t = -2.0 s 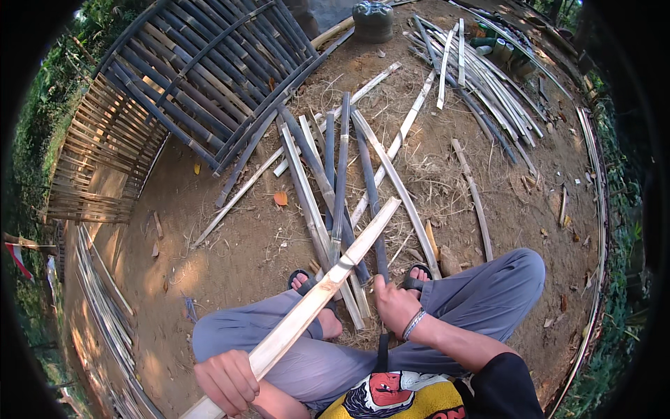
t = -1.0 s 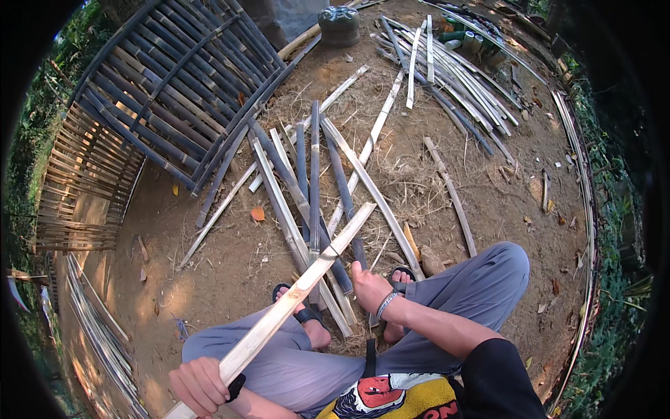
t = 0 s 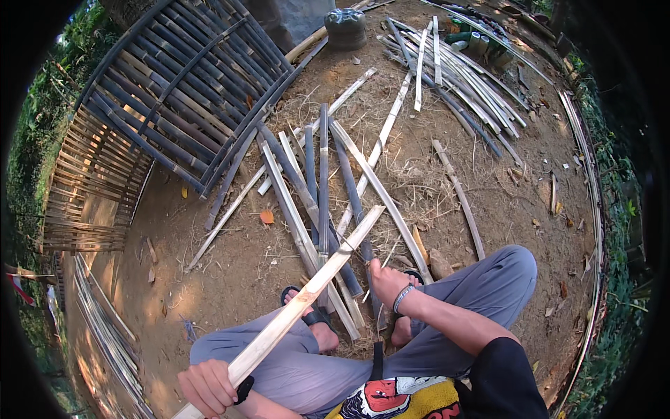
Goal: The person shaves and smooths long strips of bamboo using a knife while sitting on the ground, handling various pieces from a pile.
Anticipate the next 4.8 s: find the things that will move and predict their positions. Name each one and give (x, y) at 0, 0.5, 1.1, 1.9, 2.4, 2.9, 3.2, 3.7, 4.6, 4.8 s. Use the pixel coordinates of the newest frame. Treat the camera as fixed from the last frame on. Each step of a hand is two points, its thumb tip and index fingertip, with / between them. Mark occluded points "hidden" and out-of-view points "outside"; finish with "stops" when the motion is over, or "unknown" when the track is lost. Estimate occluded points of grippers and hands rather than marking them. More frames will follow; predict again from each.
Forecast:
long bamboo strip: (290, 312) (282, 317) (281, 318) (274, 318) (276, 319) (280, 318) (272, 317) (277, 313) stops
knife with yellow handle: (358, 256) (334, 286) (331, 295) (345, 270) (331, 281) (356, 259) (343, 266) (329, 284) (331, 285) (361, 247)
left hand: outside/(214, 418) outside/(211, 413) outside/(211, 413) outside/(203, 406) outside/(206, 409) outside/(208, 410) (186, 418)/(202, 405) outside/(204, 407) (183, 416)/(200, 403) (185, 416)/(201, 403)
right hand: (373, 283)/(374, 276) (359, 302)/(357, 292) (361, 301)/(361, 293) (363, 291)/(361, 282) (359, 292)/(357, 284) (372, 282)/(371, 274) (363, 287)/(361, 279) (363, 298)/(361, 287) (362, 294)/(360, 286) (374, 275)/(372, 266)

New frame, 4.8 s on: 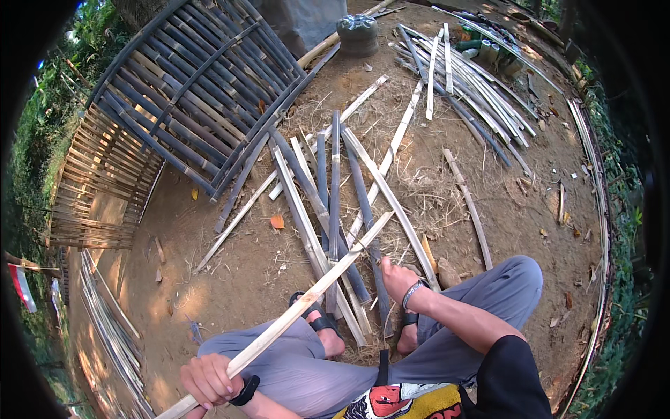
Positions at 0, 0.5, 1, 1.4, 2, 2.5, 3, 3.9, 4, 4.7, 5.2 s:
long bamboo strip: (289, 316) (290, 309) (306, 292) (307, 286) (306, 284) (232, 323) (232, 336) (237, 325) (237, 326) (239, 323) (241, 321)
knife with yellow handle: (372, 255) (360, 262) (383, 237) (381, 235) (398, 219) (389, 243) (314, 292) (327, 277) (304, 288) (324, 276) (316, 285)
left hand: (191, 416)/(208, 404) (188, 416)/(204, 403) (177, 409)/(194, 396) (172, 409)/(187, 395) (166, 388)/(186, 379) (137, 357)/(153, 345) (156, 379)/(148, 346) (162, 356)/(169, 358) (162, 356)/(169, 358) (160, 351)/(167, 356) (160, 350)/(167, 354)
right hand: (383, 283)/(382, 274) (385, 273)/(384, 266) (393, 253)/(393, 249) (395, 246)/(395, 242) (410, 229)/(412, 225) (389, 270)/(400, 268) (325, 309)/(330, 302) (331, 296)/(339, 292) (320, 305)/(329, 299) (324, 295)/(333, 286) (322, 300)/(329, 291)

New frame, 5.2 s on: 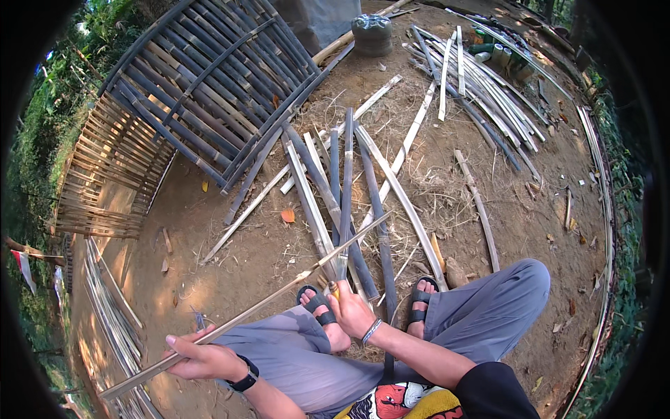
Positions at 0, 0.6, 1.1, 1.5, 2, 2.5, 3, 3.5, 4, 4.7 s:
long bamboo strip: (252, 309) (253, 307) (259, 301) (262, 303) (266, 306) (267, 317) (266, 308) (266, 303) (275, 288) (283, 279)
knife with yellow handle: (328, 278) (336, 270) (371, 248) (364, 253) (353, 262) (349, 274) (367, 255) (354, 259) (385, 234) (386, 228)
left hand: (166, 335)/(173, 339) (164, 332)/(172, 336) (164, 333)/(175, 341) (167, 339)/(177, 344) (171, 343)/(173, 346) (176, 353)/(172, 350) (170, 343)/(171, 344) (166, 340)/(170, 344) (161, 331)/(174, 336) (153, 332)/(177, 334)
right hand: (333, 293)/(340, 284) (338, 286)/(347, 280) (360, 264)/(370, 263) (362, 269)/(371, 266) (359, 276)/(370, 273) (350, 292)/(361, 287) (364, 268)/(373, 264) (359, 270)/(368, 265) (375, 249)/(383, 247) (382, 242)/(390, 241)

